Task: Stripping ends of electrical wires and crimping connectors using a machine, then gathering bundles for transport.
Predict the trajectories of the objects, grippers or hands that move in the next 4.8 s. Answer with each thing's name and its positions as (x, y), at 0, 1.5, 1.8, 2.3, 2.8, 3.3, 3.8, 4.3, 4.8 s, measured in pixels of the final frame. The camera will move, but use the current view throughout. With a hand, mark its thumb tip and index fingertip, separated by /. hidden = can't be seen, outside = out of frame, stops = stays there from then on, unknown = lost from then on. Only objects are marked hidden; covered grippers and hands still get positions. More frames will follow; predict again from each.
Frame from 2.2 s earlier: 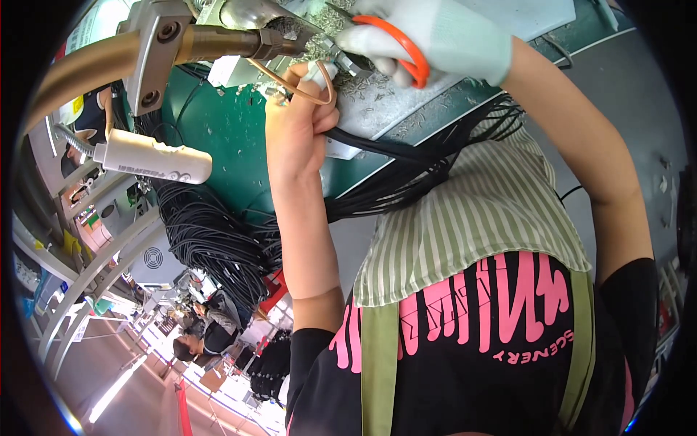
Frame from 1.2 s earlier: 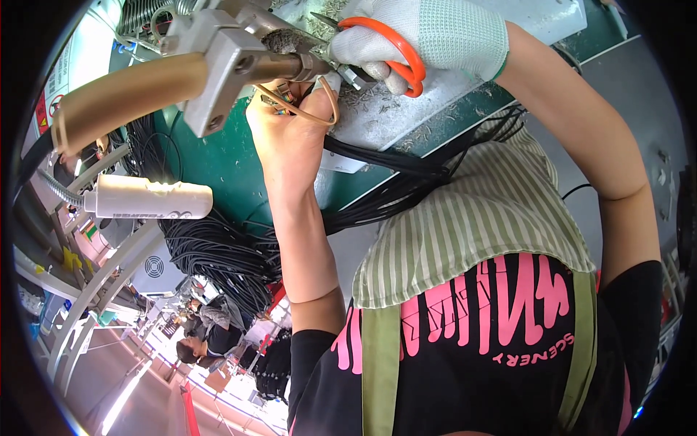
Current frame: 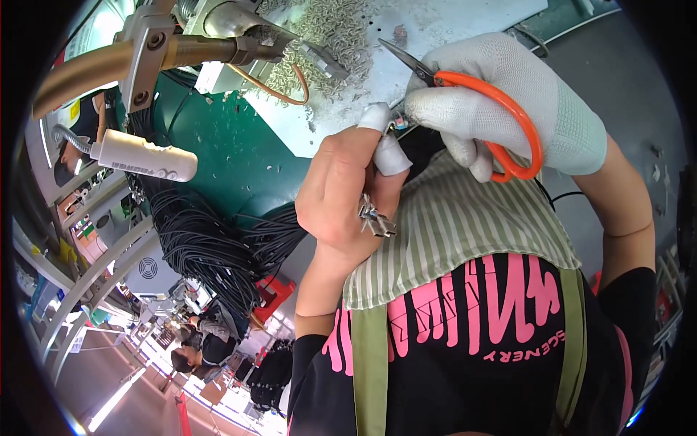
orange-handled scissors: (474, 93) (449, 168) (439, 159) (443, 131) (357, 31) (355, 29) (352, 30) (435, 135) (436, 82)
handful of black cables with connectors: (379, 185) (360, 175) (354, 161) (309, 145) (314, 125) (312, 124) (313, 126) (352, 181) (352, 149)
left hand: (382, 143)/(374, 114) (384, 140)/(353, 125) (378, 137)/(360, 128) (337, 126)/(336, 108) (294, 75)/(290, 71) (302, 80)/(298, 77) (303, 76)/(301, 71) (388, 172)/(397, 144) (375, 174)/(371, 138)
right hand: (417, 106)/(437, 127) (431, 162)/(436, 152) (432, 135)/(439, 122) (417, 132)/(420, 125) (316, 45)/(346, 64) (326, 42)/(355, 62) (323, 68)/(344, 64) (397, 110)/(404, 83) (389, 127)/(416, 131)

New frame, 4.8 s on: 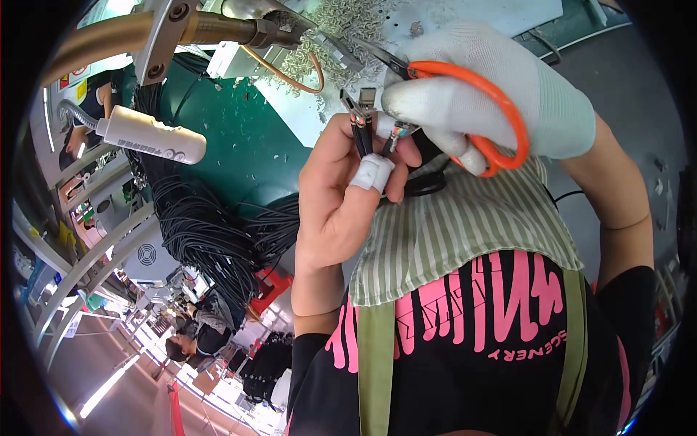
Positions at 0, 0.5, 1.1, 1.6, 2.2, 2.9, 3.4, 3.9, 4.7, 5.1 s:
orange-handled scissors: (455, 78) (429, 153) (443, 153) (458, 149) (430, 147) (374, 23) (373, 25) (396, 21) (478, 81) (445, 138)
handful of black cables with connectors: (366, 140) (316, 162) (336, 145) (351, 160) (337, 148) (327, 119) (334, 121) (323, 113) (387, 176) (335, 150)
left hand: (388, 166)/(385, 130) (348, 138)/(350, 129) (363, 126)/(358, 118) (379, 112)/(352, 93) (374, 120)/(358, 110) (320, 66)/(316, 60) (331, 74)/(314, 57) (312, 80)/(312, 73) (379, 132)/(383, 101) (381, 120)/(375, 103)
right hand: (407, 119)/(432, 126) (406, 121)/(405, 93) (428, 140)/(426, 110) (427, 141)/(432, 122) (421, 117)/(431, 105) (334, 30)/(364, 52) (344, 58)/(369, 57) (371, 27)/(399, 33) (429, 143)/(430, 131) (433, 109)/(436, 92)

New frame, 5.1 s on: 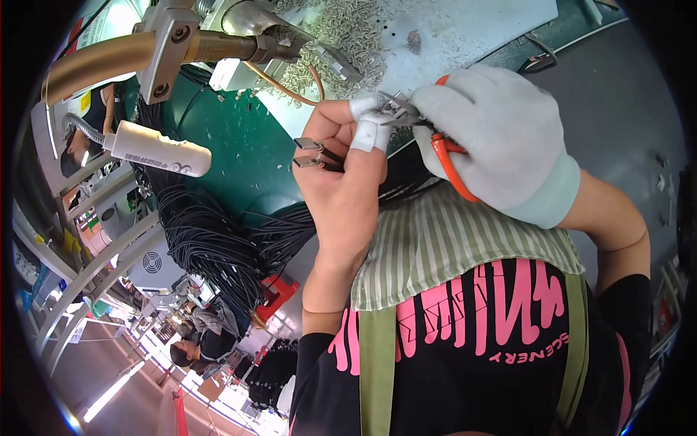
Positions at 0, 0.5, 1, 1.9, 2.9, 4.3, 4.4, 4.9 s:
orange-handled scissors: (441, 147) (452, 154) (439, 146) (371, 34) (370, 36) (427, 148) (436, 149) (420, 150)
handful of black cables with connectors: (335, 161) (363, 162) (377, 156) (327, 125) (334, 130) (325, 166) (328, 164) (345, 156)
left hand: (379, 131)/(373, 114) (388, 127)/(368, 106) (386, 124)/(378, 110) (317, 74)/(312, 68) (325, 85)/(309, 69) (358, 130)/(341, 118) (360, 127)/(344, 115) (366, 135)/(348, 122)
right hand: (429, 119)/(431, 102) (436, 143)/(446, 128) (434, 121)/(441, 112) (349, 46)/(372, 62) (338, 55)/(366, 67) (422, 121)/(420, 96) (420, 147)/(420, 124) (406, 131)/(410, 116)

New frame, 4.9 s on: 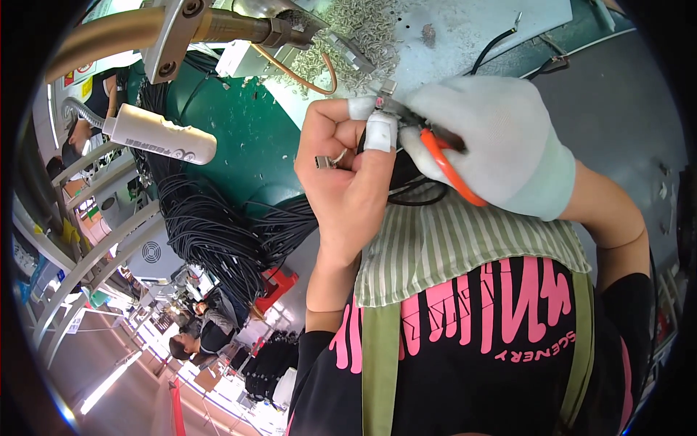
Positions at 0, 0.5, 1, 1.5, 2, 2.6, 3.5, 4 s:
orange-handled scissors: (436, 144) (456, 113) (387, 20) (396, 20) (398, 16) (439, 182) (445, 154) (428, 144)
handful of black cables with connectors: (357, 147) (335, 133) (339, 125) (347, 123) (346, 126) (350, 136) (359, 156) (356, 131)
left hand: (380, 126)/(362, 112) (358, 117)/(355, 109) (333, 64)/(335, 67) (341, 63)/(338, 65) (338, 66)/(334, 63) (432, 199)/(443, 170) (370, 126)/(355, 114) (376, 124)/(365, 111)
right hand: (422, 124)/(427, 109) (431, 119)/(430, 107) (347, 31)/(379, 54) (357, 34)/(390, 54) (351, 32)/(387, 55) (420, 168)/(410, 153) (421, 155)/(420, 131) (419, 126)/(426, 115)

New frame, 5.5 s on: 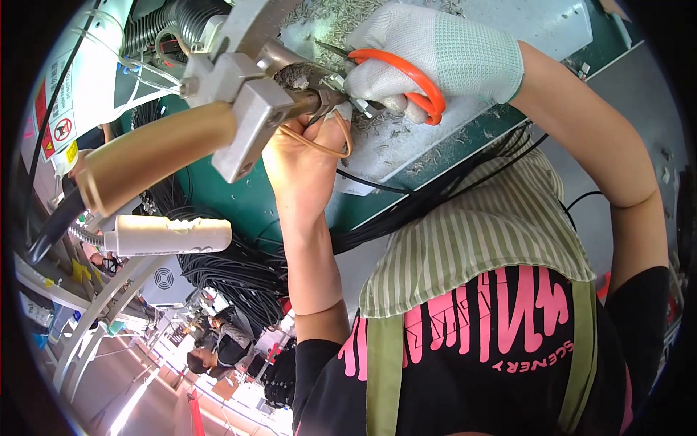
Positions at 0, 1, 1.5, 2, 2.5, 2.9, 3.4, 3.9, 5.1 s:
orange-handled scissors: (394, 63) (496, 13) (541, 23) stops
large coiled bundle of black cables: (226, 267) (226, 267) (226, 267) (226, 267) (226, 267) (215, 269) (231, 246) (240, 243) (222, 349)
left hand: (339, 111)/(334, 104) (186, 374)/(146, 352) outside outside (331, 314)/(324, 307) (271, 306)/(267, 300) (252, 301)/(247, 282) (245, 285)/(249, 269) (230, 355)/(229, 341)
right hand: (364, 103)/(394, 109) (521, 18)/outside unknown

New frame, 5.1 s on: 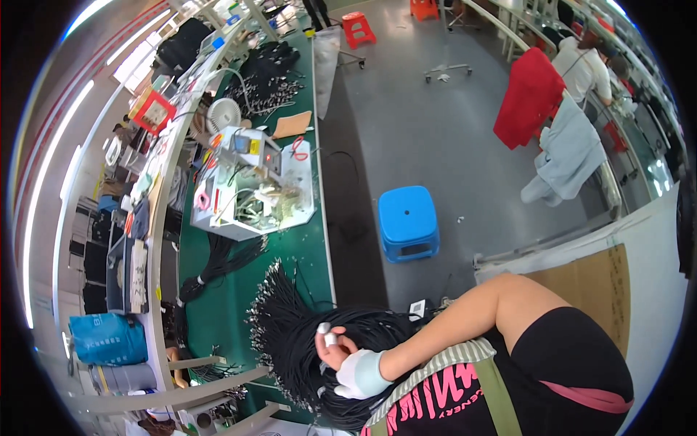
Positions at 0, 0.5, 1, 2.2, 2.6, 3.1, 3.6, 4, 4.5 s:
large coiled bundle of black cables: (332, 360) (352, 311) (341, 270) (429, 84) (380, 36) (321, 3) (249, 22) (263, 64) (282, 84)
left hand: (330, 332)/(324, 321) (310, 330)/(308, 320) (305, 295)/(303, 282) (389, 76)/(384, 69) (355, 13)/(357, 8) outside outside/(277, 4) (271, 43)/(269, 45) (310, 62)/(313, 62)
right hand: (340, 390)/(357, 378) (382, 284)/(374, 288) (429, 209)/(430, 216) (435, 69)/(417, 74) (402, 45)/(385, 36) (312, 26)/(305, 28) (262, 41)/(254, 44) (264, 59)/(269, 70) (267, 59)/(274, 68)

